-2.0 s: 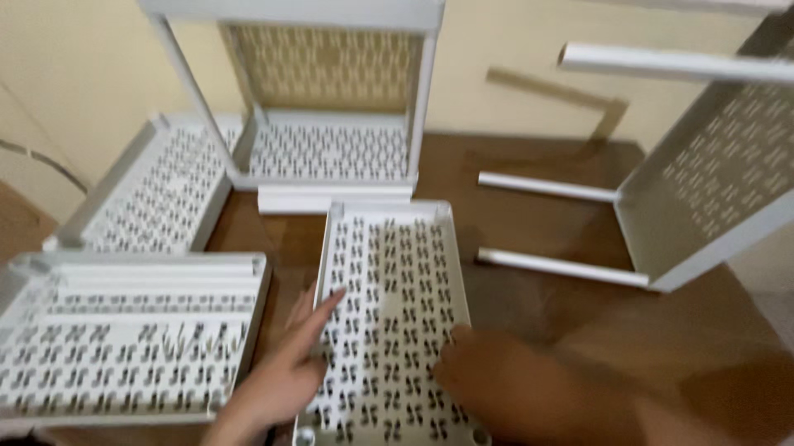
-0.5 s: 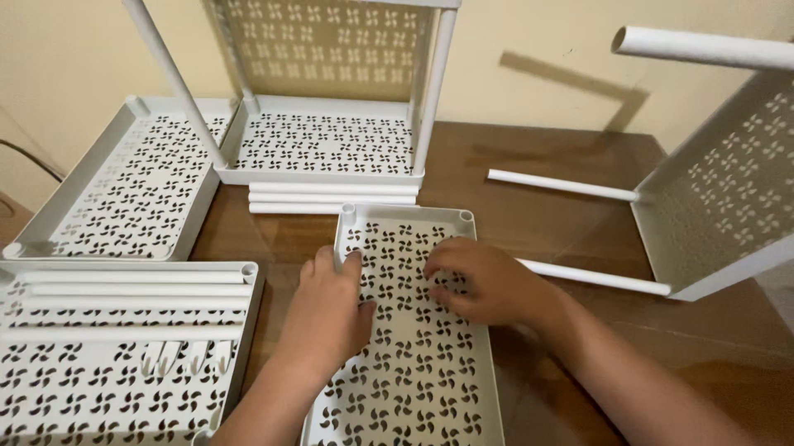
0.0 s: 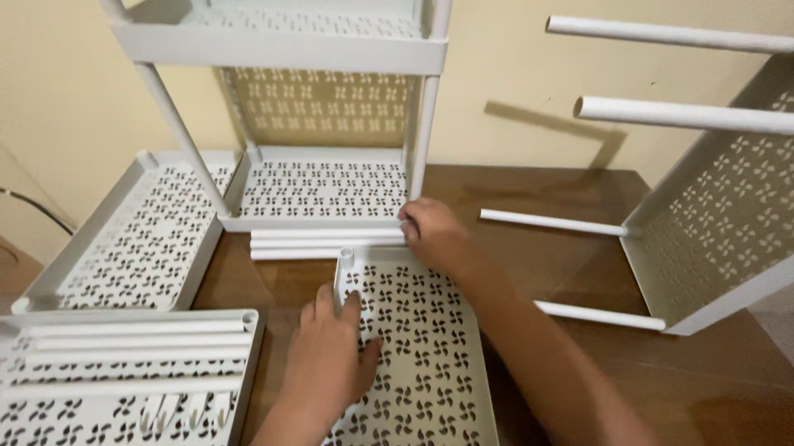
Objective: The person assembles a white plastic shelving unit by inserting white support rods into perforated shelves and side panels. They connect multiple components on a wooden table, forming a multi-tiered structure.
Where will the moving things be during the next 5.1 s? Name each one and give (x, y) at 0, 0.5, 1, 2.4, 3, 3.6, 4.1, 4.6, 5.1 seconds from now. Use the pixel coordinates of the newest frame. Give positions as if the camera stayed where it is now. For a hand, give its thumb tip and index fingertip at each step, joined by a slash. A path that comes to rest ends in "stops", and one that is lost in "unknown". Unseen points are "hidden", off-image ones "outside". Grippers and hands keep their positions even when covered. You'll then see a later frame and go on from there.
small white perforated shelf tray: (407, 362) (409, 353) (412, 346) (406, 336) stops
white plastic rod: (330, 233) (337, 226) (361, 218) (351, 306) (356, 327) hidden hidden hidden hidden
left hand: (376, 344)/(354, 289) (377, 324)/(357, 280) (370, 322)/(351, 276) (357, 344)/(364, 337) (373, 351)/(369, 348) (356, 342)/(362, 327) (331, 349)/(339, 314) (353, 329)/(341, 299) (371, 287)/(352, 266)
right hand: (405, 223)/(403, 217) (406, 235)/(412, 226) (429, 225)/(435, 220) (395, 397)/(387, 384) (398, 400)/(384, 373) (391, 399)/(375, 379) (385, 405)/(365, 375) (385, 396)/(367, 366) (409, 237)/(419, 237)

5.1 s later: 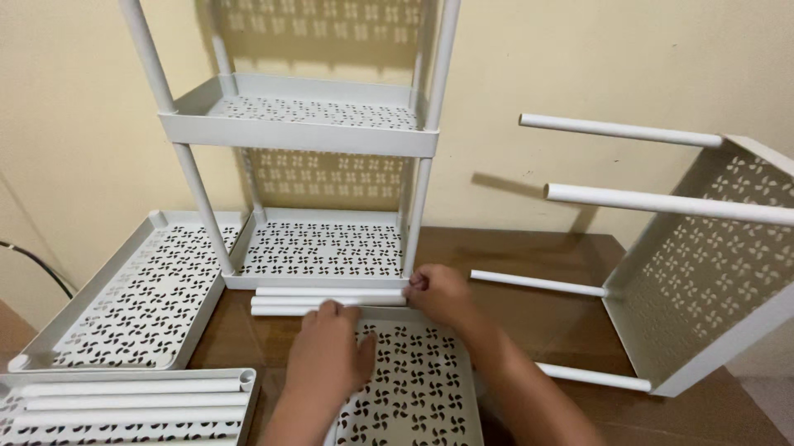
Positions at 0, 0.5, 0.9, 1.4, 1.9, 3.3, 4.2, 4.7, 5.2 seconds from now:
white plastic rod: (331, 292) (336, 291) (338, 287) (335, 266) (379, 369) (346, 383) (354, 372) (360, 365) (364, 365)
left hand: (369, 341)/(352, 320) (293, 287)/(267, 287) (290, 291)/(275, 287) (274, 251)/(243, 247) (368, 290)/(359, 268) (352, 390)/(350, 359) (355, 390)/(352, 359) (369, 375)/(353, 337) (363, 369)/(345, 335)
right hand: (404, 293)/(413, 292) (406, 288)/(409, 293) (402, 290)/(415, 298) (418, 262)/(435, 270) outside/(368, 421) outside outside (400, 384)/(397, 375) (399, 300)/(402, 299)

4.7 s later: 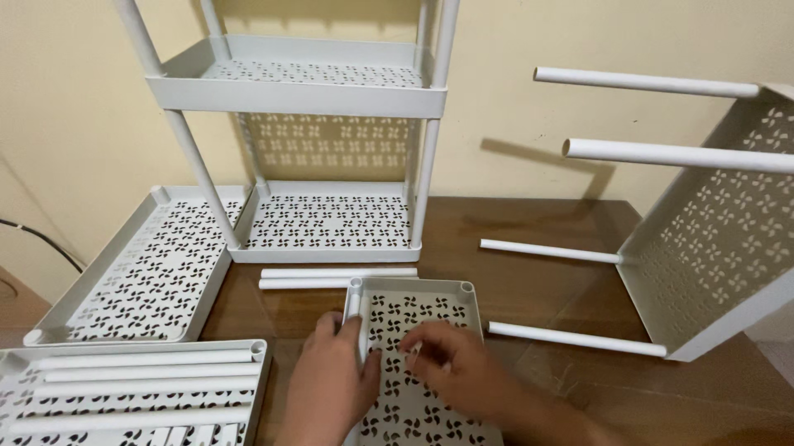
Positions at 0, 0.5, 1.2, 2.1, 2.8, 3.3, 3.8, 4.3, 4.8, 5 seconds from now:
white plastic rod: (363, 347) (367, 347) (350, 321) stops
white plastic rod: (339, 273) (339, 273) (341, 272) (345, 274) (350, 258) (369, 282) (382, 350) (373, 348) (380, 350) (380, 347)
left hand: (375, 355)/(358, 315) (369, 348)/(350, 314) (352, 358)/(303, 323) (369, 359)/(332, 320) (354, 382)/(360, 343) (354, 379)/(348, 326) (379, 368)/(355, 319) (390, 387)/(388, 359) (388, 394)/(394, 368) (387, 389)/(392, 370)
right hand: (408, 363)/(404, 353) (405, 277)/(409, 276) (402, 270)/(407, 273) (407, 273)/(406, 266) (422, 263)/(413, 253) (451, 291)/(442, 277) (443, 401)/(436, 383) (404, 420)/(396, 406) outside/(403, 431) outside/(401, 432)

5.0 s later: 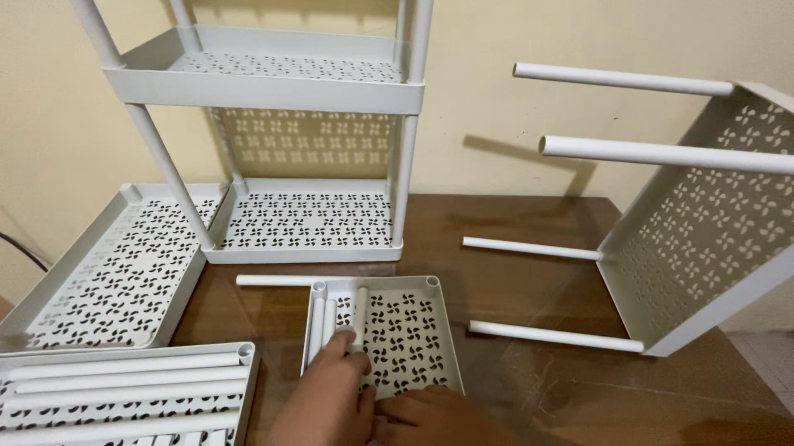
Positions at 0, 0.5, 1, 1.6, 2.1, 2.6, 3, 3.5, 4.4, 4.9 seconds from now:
white plastic rod: (359, 347) (358, 338) (326, 331) (320, 337) (322, 357) (318, 353) (318, 351) (324, 341) (329, 315) (329, 324)
left hand: (367, 389)/(372, 369) (360, 396)/(361, 344) (349, 387)/(335, 338) (331, 385)/(330, 332) (318, 394)/(325, 331) (324, 391)/(324, 334) (337, 377)/(328, 328) (332, 381)/(332, 327) (354, 379)/(347, 328) (354, 382)/(346, 332)
right hand: outside/(381, 432) outside/(380, 431) (369, 436)/(365, 421) (362, 439)/(360, 428) outside/(353, 437) (363, 445)/(352, 437) (365, 423)/(365, 412) (362, 419)/(356, 408) (374, 373)/(369, 359) (377, 269)/(376, 267)

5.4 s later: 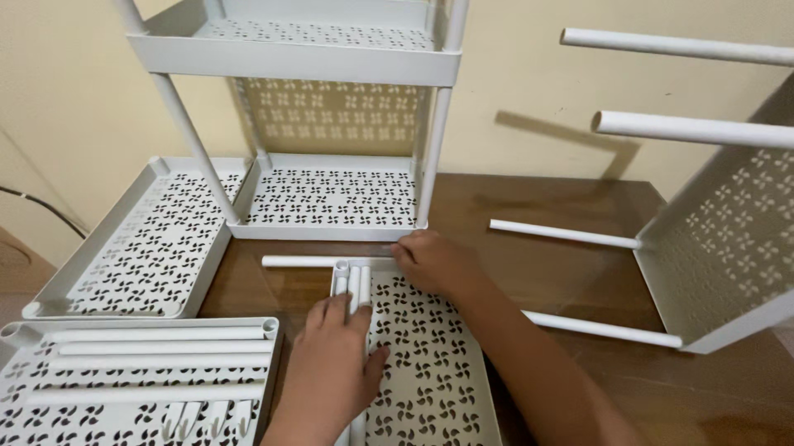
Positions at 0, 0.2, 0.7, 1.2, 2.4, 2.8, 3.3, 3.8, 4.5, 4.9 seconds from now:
white plastic rod: (335, 261) (339, 260) (339, 259) (343, 289) (389, 358) (375, 370) (363, 373) (353, 362) (413, 318) (413, 318)
left hand: (383, 354)/(369, 304) (381, 352)/(368, 303) (382, 341)/(361, 289) (378, 311)/(318, 260) (391, 339)/(400, 305) (384, 391)/(389, 364) (382, 411)/(395, 350) (366, 403)/(376, 333) (383, 387)/(357, 325) (332, 379)/(335, 341)
right hand: (397, 249)/(404, 257) (393, 250)/(405, 256) (397, 248)/(411, 251) (421, 338)/(418, 316) outside/(400, 354) (447, 445)/(398, 373) outside/(394, 386) outside/(387, 394) outside/(420, 420) (421, 433)/(425, 418)

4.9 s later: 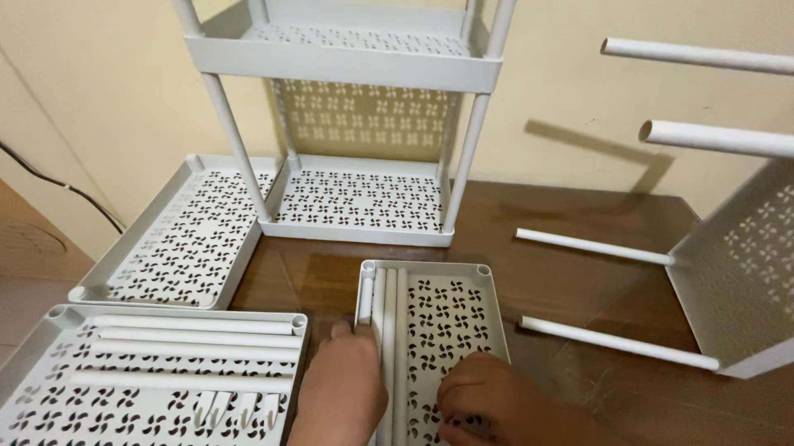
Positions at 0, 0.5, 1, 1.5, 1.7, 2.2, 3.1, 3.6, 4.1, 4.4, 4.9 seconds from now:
small white perforated shelf tray: (434, 362) (419, 343) (406, 336) (402, 338) (398, 337) (393, 338) (422, 346) (439, 339) (405, 317) (365, 310) (346, 300)
large white perforated tray with rods and hooks: (156, 389) (156, 389) (156, 389) (118, 385) (119, 386) (132, 384) (132, 382) (132, 382) (108, 389) (102, 392) (102, 392)
left hand: (357, 379)/(359, 342) (357, 364)/(348, 338) (351, 353)/(333, 344) (318, 351)/(293, 317) (307, 376)/(293, 333) (305, 383)/(295, 323) (363, 409)/(365, 386) (337, 382)/(294, 307) (321, 384)/(288, 307) (319, 396)/(294, 326) (337, 403)/(327, 337)
right hand: (447, 437)/(450, 422) (463, 385)/(469, 375) (477, 407)/(473, 387) (436, 393)/(441, 356) (445, 402)/(444, 370) (449, 396)/(441, 344) (523, 417)/(555, 406) (551, 356)/(568, 358) (508, 307)/(519, 308) (476, 305)/(481, 301) (454, 284)/(457, 286)

